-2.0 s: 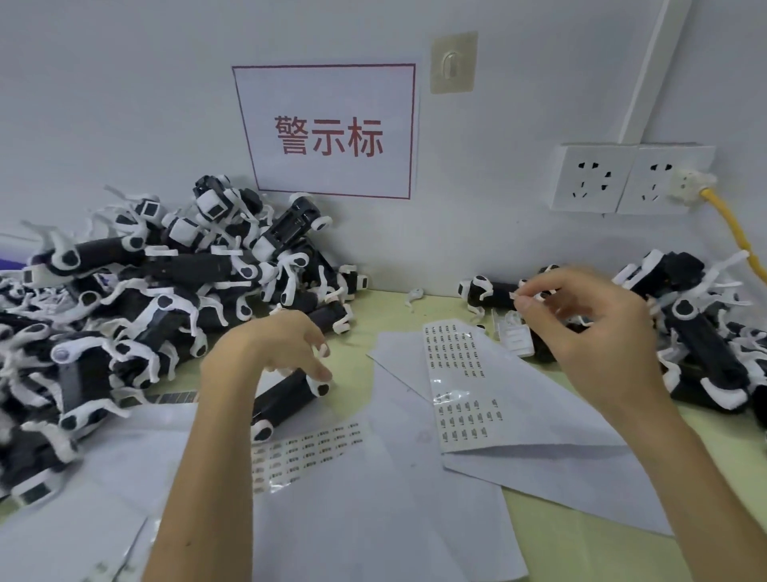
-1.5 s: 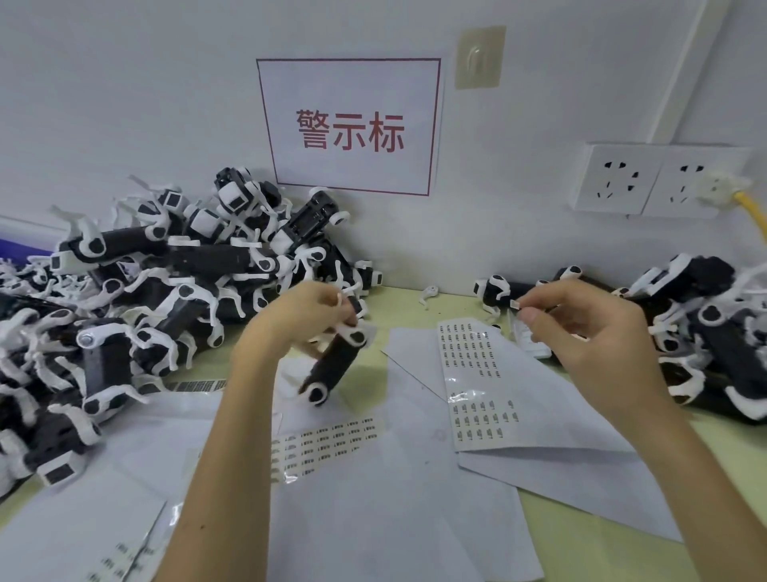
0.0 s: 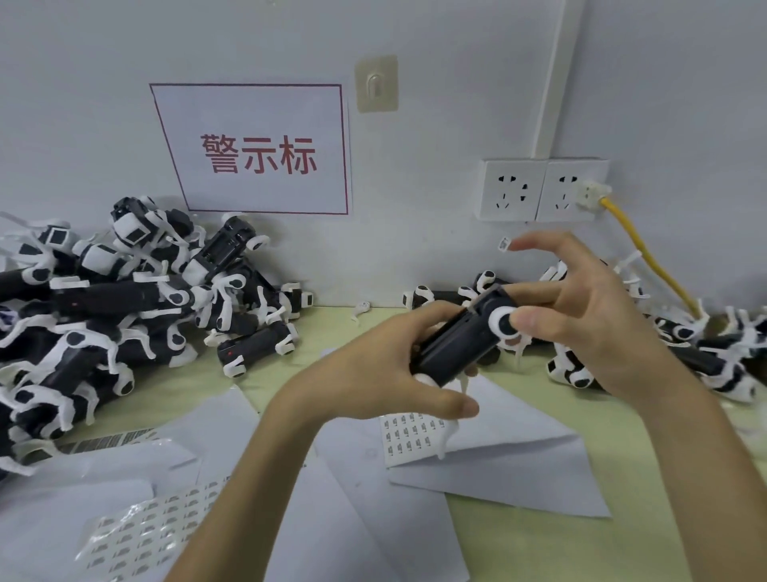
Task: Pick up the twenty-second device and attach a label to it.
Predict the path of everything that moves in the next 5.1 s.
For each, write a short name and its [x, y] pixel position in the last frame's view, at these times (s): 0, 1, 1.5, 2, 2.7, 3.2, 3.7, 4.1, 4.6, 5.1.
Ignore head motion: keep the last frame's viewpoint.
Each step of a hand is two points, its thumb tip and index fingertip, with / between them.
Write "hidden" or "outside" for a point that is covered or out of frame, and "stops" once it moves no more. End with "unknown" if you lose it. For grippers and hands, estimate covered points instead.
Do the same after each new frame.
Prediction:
black and white robot dog toy: [461, 340] [445, 336] [431, 307] [400, 281] [428, 282] [432, 279] stops
small white label sticker: [505, 244] [484, 266] [493, 229] [461, 270] stops
left hand: [467, 403]/[477, 326] [465, 404]/[462, 328] [455, 303]/[453, 306] [428, 278]/[432, 284] [452, 299]/[449, 271] [465, 304]/[448, 268] [466, 300]/[446, 265] [466, 300]/[445, 267] [468, 297]/[445, 263] [465, 304]/[447, 267]
right hand: [516, 316]/[508, 245] [468, 319]/[486, 269] [468, 277]/[489, 232] [470, 275]/[468, 273] [460, 268]/[459, 274] [463, 264]/[455, 274] [464, 267]/[457, 273] [464, 267]/[456, 274] [465, 266]/[461, 272] [465, 268]/[468, 280]

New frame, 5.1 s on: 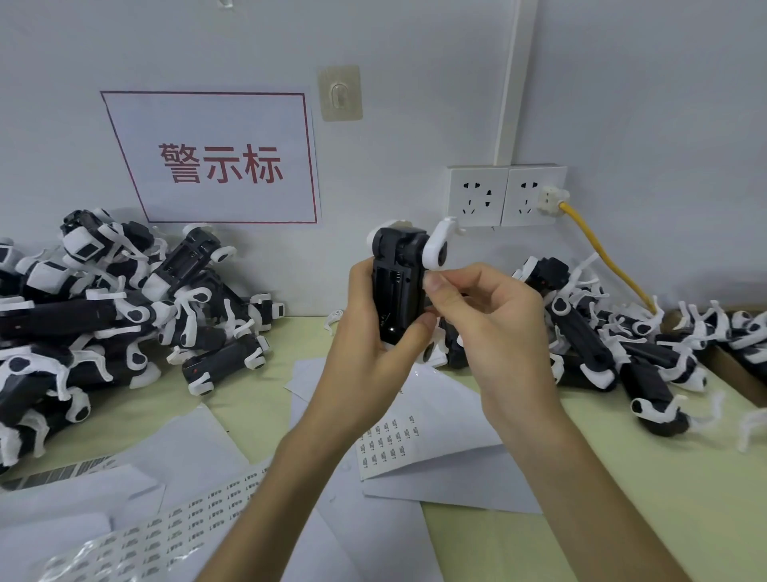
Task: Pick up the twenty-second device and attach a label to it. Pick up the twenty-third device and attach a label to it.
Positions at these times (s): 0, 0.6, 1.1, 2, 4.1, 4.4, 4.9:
black and white robot dog toy: [399, 286] [410, 298] [421, 308] [423, 320] hidden hidden hidden
black and white robot dog toy: [223, 362] [223, 362] [223, 362] [223, 362] [237, 356] [217, 366] [238, 366]
small white label sticker: [423, 276] [423, 275] [437, 287] [438, 295] hidden hidden hidden
left hand: [430, 311]/[411, 275] [431, 311]/[437, 278] [443, 330]/[454, 302] [447, 328]/[451, 307] [260, 373]/[235, 348] [256, 373]/[214, 346] [234, 331]/[225, 371]
right hand: [428, 276]/[431, 288] [440, 267]/[424, 269] [440, 280]/[460, 287] [441, 302]/[452, 297] outside/[748, 230] [699, 258]/[680, 241] [643, 252]/[629, 239]

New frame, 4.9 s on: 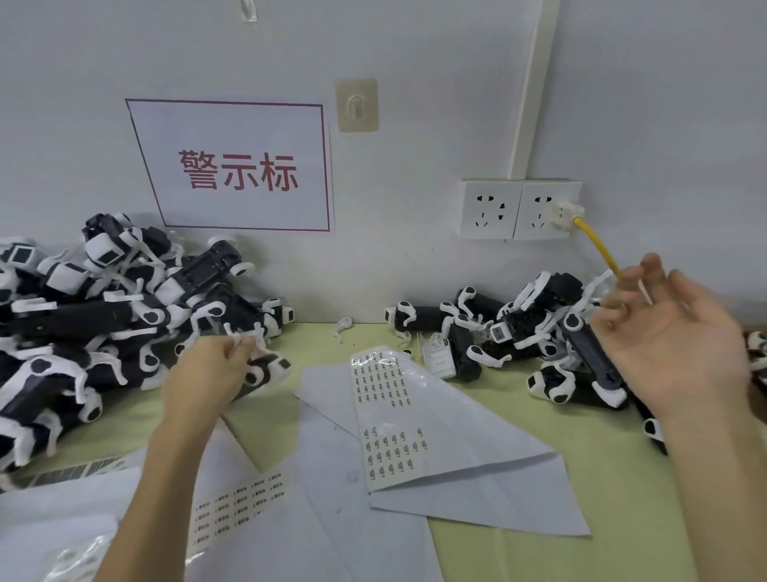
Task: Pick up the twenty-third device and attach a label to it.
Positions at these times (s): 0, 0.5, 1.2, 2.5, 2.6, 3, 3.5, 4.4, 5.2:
black and white robot dog toy: [249, 372] [384, 328] [444, 308] [416, 305] [416, 307] [337, 290] [311, 286] [414, 345] [404, 333]
glossy sheet of small labels: [424, 425] [424, 425] [424, 425] [424, 425] [424, 425] [417, 422] [419, 418] [448, 367] [435, 389]
left hand: [246, 336]/[236, 376] [336, 293]/[365, 315] [374, 286]/[362, 289] [385, 288]/[410, 321] [394, 293]/[410, 323] [314, 285]/[346, 308] [283, 289]/[329, 317] [387, 317]/[404, 349] [375, 312]/[414, 328]
right hand: [660, 272]/[647, 259] [442, 327]/[438, 301] [462, 312]/[443, 286] [455, 306]/[446, 272] [454, 303]/[448, 272] [422, 404]/[437, 369] [450, 384]/[448, 377] [494, 336]/[494, 327] [432, 356]/[435, 355]

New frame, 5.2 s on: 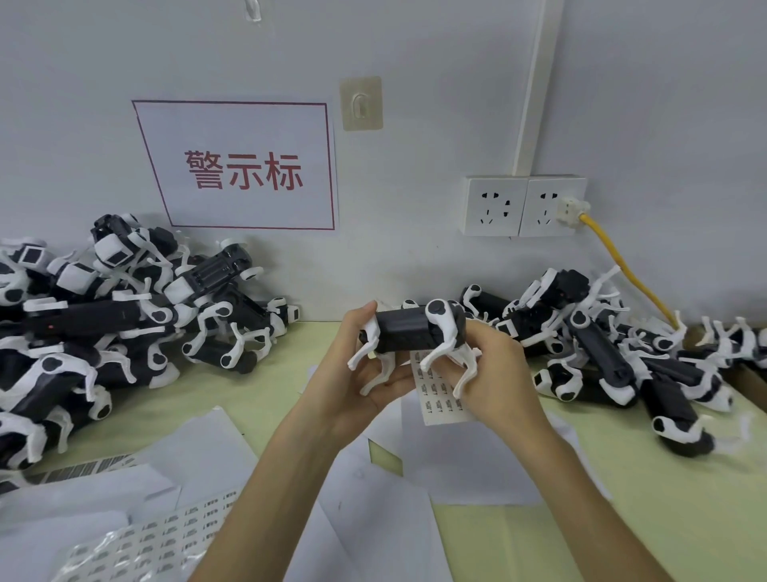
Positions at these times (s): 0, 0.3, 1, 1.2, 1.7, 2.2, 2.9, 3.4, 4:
black and white robot dog toy: [410, 330] [413, 330] [414, 330] [408, 328] [392, 318] [335, 282] [331, 257] [362, 263] [365, 268]
glossy sheet of small labels: [441, 386] [442, 384] [445, 384] [445, 381] [434, 368] [430, 438] stops
small white label sticker: hidden hidden hidden hidden hidden [447, 305] [413, 312] hidden hidden
left hand: [381, 309]/[420, 325] [384, 309]/[422, 327] [390, 307]/[423, 325] [388, 307]/[419, 326] [368, 299]/[412, 314] [294, 276]/[349, 285] [295, 264]/[362, 262] [329, 261]/[394, 261] [316, 264]/[376, 269]
right hand: [438, 353]/[441, 352] [440, 353]/[447, 361] [444, 359]/[449, 367] [429, 358]/[435, 356] [428, 350]/[426, 351] [477, 316]/[446, 308] [448, 319]/[419, 313] [433, 327]/[430, 320] [436, 322]/[440, 322]

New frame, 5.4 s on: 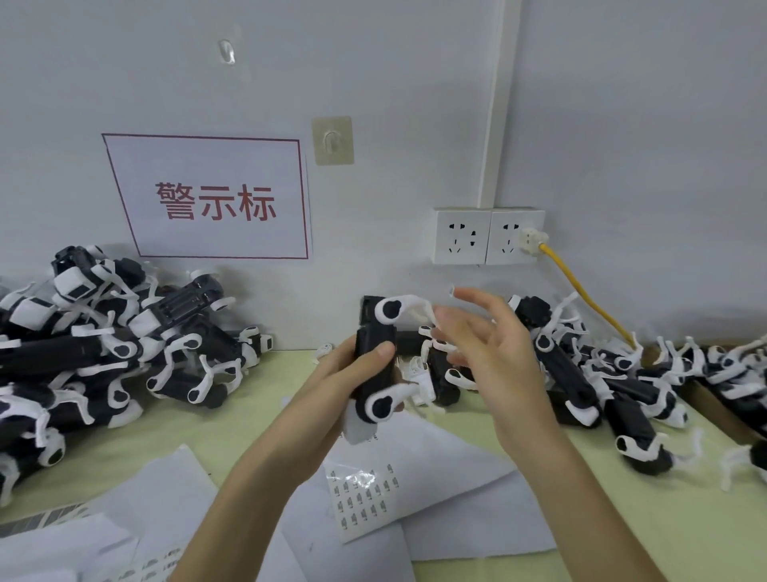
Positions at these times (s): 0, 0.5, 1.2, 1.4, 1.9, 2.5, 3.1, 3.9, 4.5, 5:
black and white robot dog toy: [376, 362] [374, 351] [383, 349] [384, 349] [382, 346] [382, 345] [381, 344] [398, 360] [391, 371] [392, 368]
small white label sticker: [452, 290] [408, 328] [402, 332] [403, 332] [402, 330] hidden hidden hidden hidden [411, 348]
left hand: [392, 346]/[405, 357] [401, 348]/[401, 330] [417, 353]/[400, 335] [417, 351]/[400, 335] [416, 352]/[402, 331] [419, 350]/[400, 330] [419, 350]/[398, 335] [436, 384]/[425, 346] [420, 402]/[418, 351] [424, 375]/[424, 357]
right hand: [435, 309]/[449, 291] [413, 329]/[409, 330] [408, 329]/[404, 334] [408, 328]/[404, 332] [407, 328]/[404, 331] [409, 327]/[405, 332] [411, 329]/[407, 334] [404, 329]/[398, 338] [405, 344]/[391, 350] [408, 343]/[409, 365]

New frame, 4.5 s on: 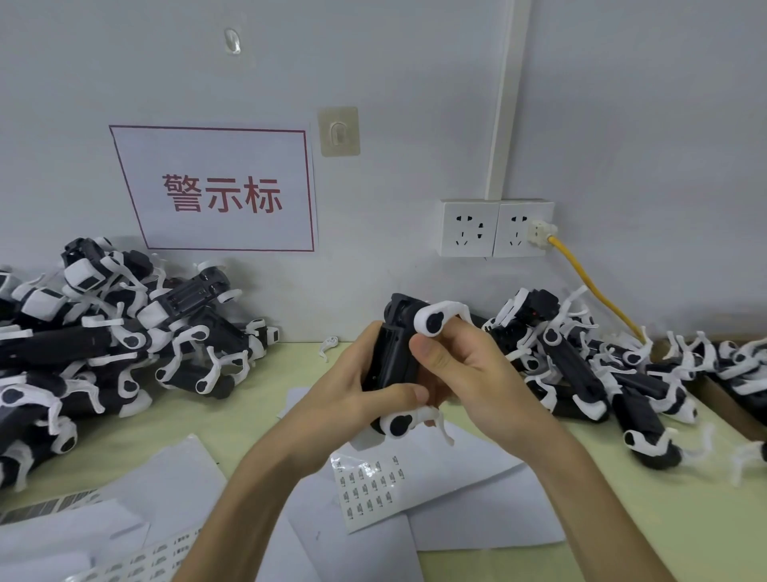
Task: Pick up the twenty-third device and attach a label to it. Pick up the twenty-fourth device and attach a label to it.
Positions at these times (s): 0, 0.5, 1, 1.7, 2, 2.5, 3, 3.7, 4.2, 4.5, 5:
black and white robot dog toy: [398, 362] [399, 360] [373, 353] [409, 427] [434, 418] [765, 300] hidden hidden hidden hidden hidden
black and white robot dog toy: [198, 377] [198, 377] [198, 377] [198, 377] [198, 377] [198, 377] [192, 376] [201, 371] [351, 398] [363, 407] [398, 348]
small white label sticker: hidden [418, 339] [431, 360] [447, 387] [454, 397] hidden hidden hidden hidden hidden hidden
left hand: [427, 393]/[424, 343] [431, 366]/[430, 349] [384, 314]/[412, 335] [437, 396]/[441, 432] [419, 374]/[416, 382] [315, 331]/[320, 328] [222, 360]/[193, 360] [198, 319]/[209, 338] [352, 337]/[372, 342] [384, 336]/[403, 358] [400, 378]/[381, 302]
right hand: [412, 336]/[397, 342] [415, 334]/[416, 357] [415, 335]/[421, 352] [438, 352]/[407, 371] [451, 375]/[452, 387] [758, 308]/[677, 288] [451, 376]/[441, 368] [438, 378]/[424, 382] [398, 344]/[388, 303] [388, 364]/[381, 336] [439, 315]/[432, 314]

